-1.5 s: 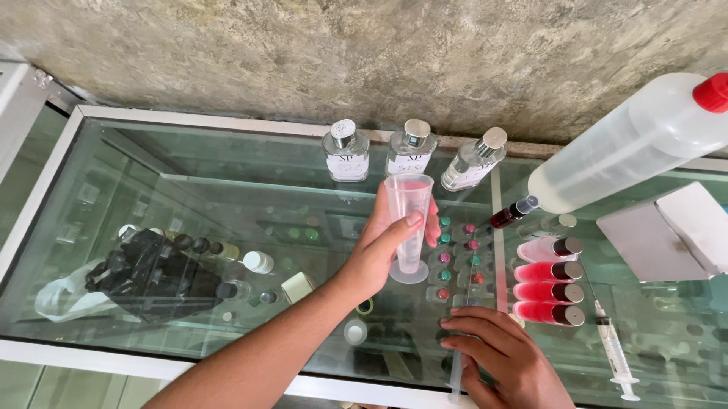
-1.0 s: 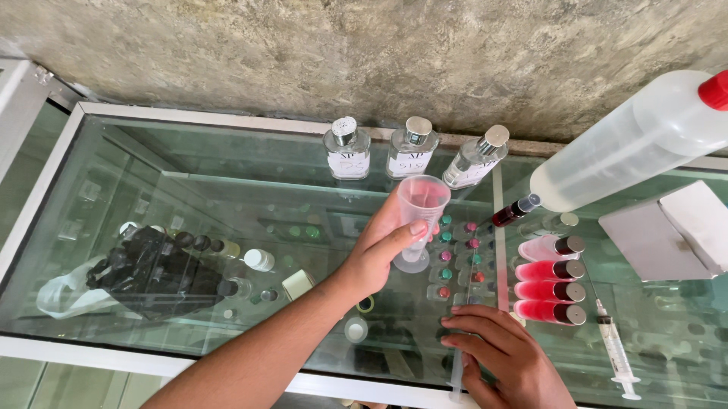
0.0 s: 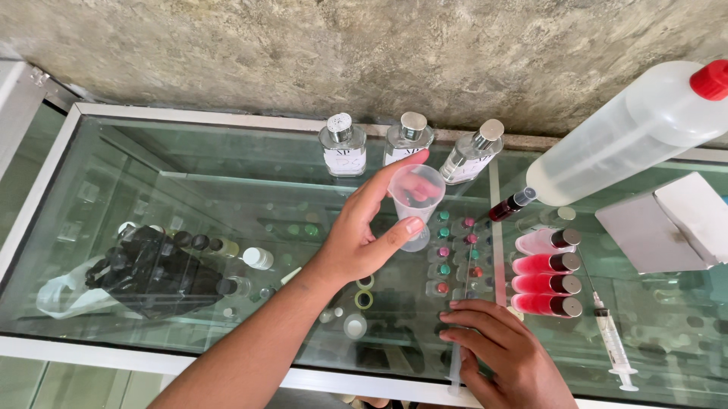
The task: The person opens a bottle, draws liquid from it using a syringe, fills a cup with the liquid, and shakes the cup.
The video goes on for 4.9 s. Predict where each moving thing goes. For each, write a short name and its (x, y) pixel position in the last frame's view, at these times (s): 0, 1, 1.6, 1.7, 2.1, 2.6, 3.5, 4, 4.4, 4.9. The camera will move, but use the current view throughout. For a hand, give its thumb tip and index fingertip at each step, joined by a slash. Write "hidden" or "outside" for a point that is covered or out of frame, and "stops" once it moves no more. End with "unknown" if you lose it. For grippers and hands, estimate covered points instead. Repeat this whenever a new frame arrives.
clear plastic measuring cup: (415, 204) (411, 204) (411, 202) (412, 202) (418, 203) (421, 209) (428, 213) (432, 223) (433, 230) (435, 248)
clear plastic syringe with long needle: (456, 348) (456, 348) (456, 348) (456, 348) (456, 348) (456, 348) (456, 348) (451, 348) (654, 261) (588, 175)
left hand: (419, 218)/(424, 157) (415, 212)/(420, 160) (418, 215)/(420, 162) (418, 215)/(420, 161) (426, 220)/(422, 165) (432, 228)/(427, 170) (439, 242)/(430, 181) (445, 250)/(443, 188) (441, 252)/(446, 197) (444, 270)/(454, 218)
right hand: (461, 345)/(443, 337) (461, 346)/(443, 337) (462, 348)/(443, 338) (462, 348)/(443, 338) (464, 348)/(443, 337) (463, 347)/(443, 338) (463, 347)/(444, 338) (437, 408)/(433, 372) (716, 322)/(704, 267) (681, 176)/(601, 161)

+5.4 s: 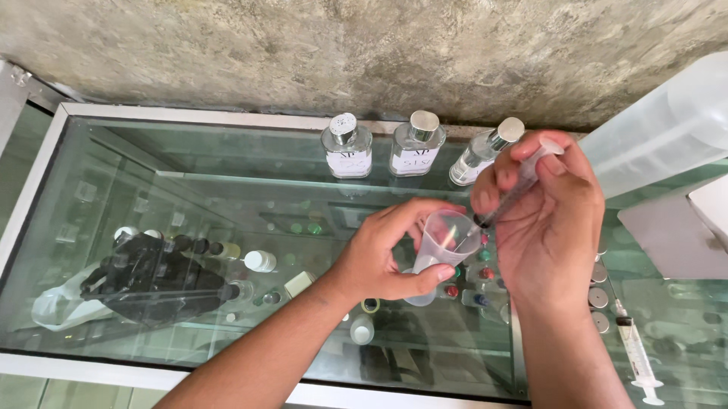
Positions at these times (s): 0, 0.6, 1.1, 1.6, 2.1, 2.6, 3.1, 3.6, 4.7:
clear plastic measuring cup: (440, 250) (451, 261) (456, 264) (461, 275) (451, 280) (443, 287) (442, 284) (437, 275) (445, 281)
clear plastic syringe with long needle: (514, 190) (519, 189) (542, 184) (565, 182) (582, 192) (517, 204) (504, 221) (483, 197) (514, 200)
left hand: (449, 272)/(457, 216) (458, 286)/(466, 225) (461, 291)/(469, 231) (467, 299)/(476, 240) (458, 298)/(472, 245) (456, 301)/(462, 255) (455, 301)/(463, 253) (449, 286)/(452, 243) (449, 298)/(465, 251)
right hand: (544, 159)/(523, 159) (556, 142)/(530, 154) (591, 142)/(540, 175) (613, 142)/(555, 217) (663, 126)/(589, 232) (555, 146)/(537, 200) (521, 171)/(527, 184) (505, 160)/(483, 158) (564, 138)/(519, 134)

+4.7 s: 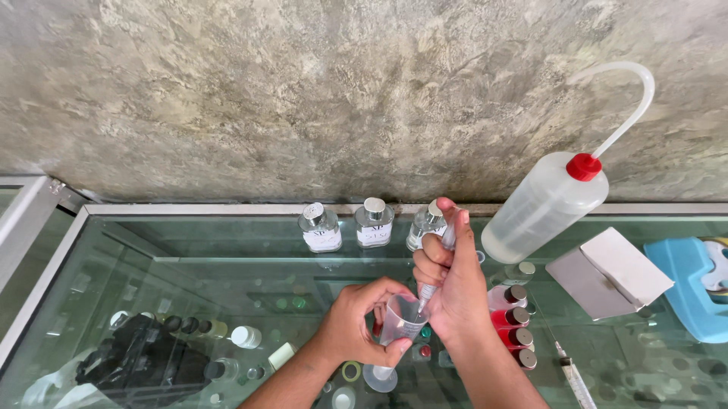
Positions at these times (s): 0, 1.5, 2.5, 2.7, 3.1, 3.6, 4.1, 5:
clear plastic measuring cup: (398, 329) (396, 329) (394, 327) (392, 321) (388, 309) (389, 296) stops
clear plastic syringe with long needle: (439, 259) (441, 274) (439, 278) (454, 269) (505, 356) (419, 365) (446, 364) (479, 378)
left hand: (402, 344)/(412, 303) (405, 346)/(408, 302) (403, 341)/(406, 300) (398, 335)/(404, 292) (396, 325)/(396, 281) (399, 315)/(392, 271) (398, 317)/(394, 273) (394, 316)/(388, 276)
right hand: (464, 213)/(437, 212) (469, 227)/(458, 265) (454, 242)/(449, 251) (489, 261)/(469, 263) (517, 402)/(496, 388) outside outside outside

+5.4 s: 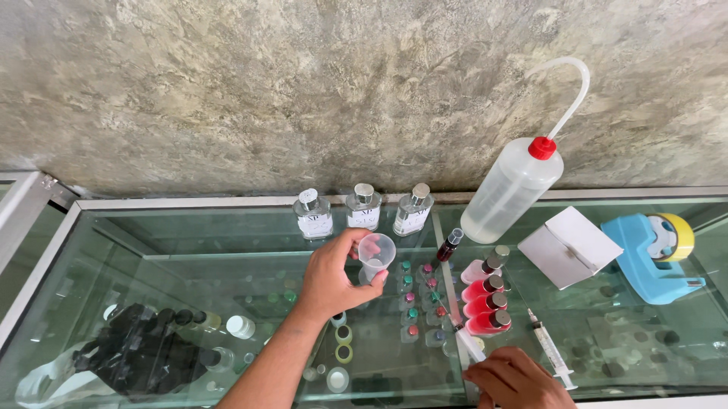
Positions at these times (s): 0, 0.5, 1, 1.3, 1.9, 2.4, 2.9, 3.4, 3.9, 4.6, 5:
pale pink frosted bottle: (474, 272) (474, 272) (474, 272) (475, 272) (477, 270) (547, 247) (412, 343) (407, 339) (409, 330) (407, 326) (402, 322)
silver spray cap with dip tube: (493, 264) (493, 264) (493, 264) (491, 264) (491, 261) (570, 216) (401, 309) (392, 309) (324, 292) (370, 313) (344, 315)
left hand: (381, 278)/(373, 241) (385, 278)/(375, 234) (379, 277)/(378, 236) (372, 276)/(374, 235) (367, 275)/(372, 230) (369, 294)/(355, 232) (380, 317)/(394, 286) (409, 316)/(404, 303) (334, 281)/(339, 283) (376, 319)/(385, 302) (347, 323)/(345, 316)
right hand: (491, 378)/(471, 377) (514, 284)/(492, 253) (507, 284)/(485, 257) (507, 284)/(488, 259) (503, 281)/(490, 263) (562, 251)/(547, 253) (418, 327)/(391, 322) (400, 337)/(395, 324) (399, 340)/(410, 321) (400, 339)/(407, 316) (397, 336)/(401, 313)

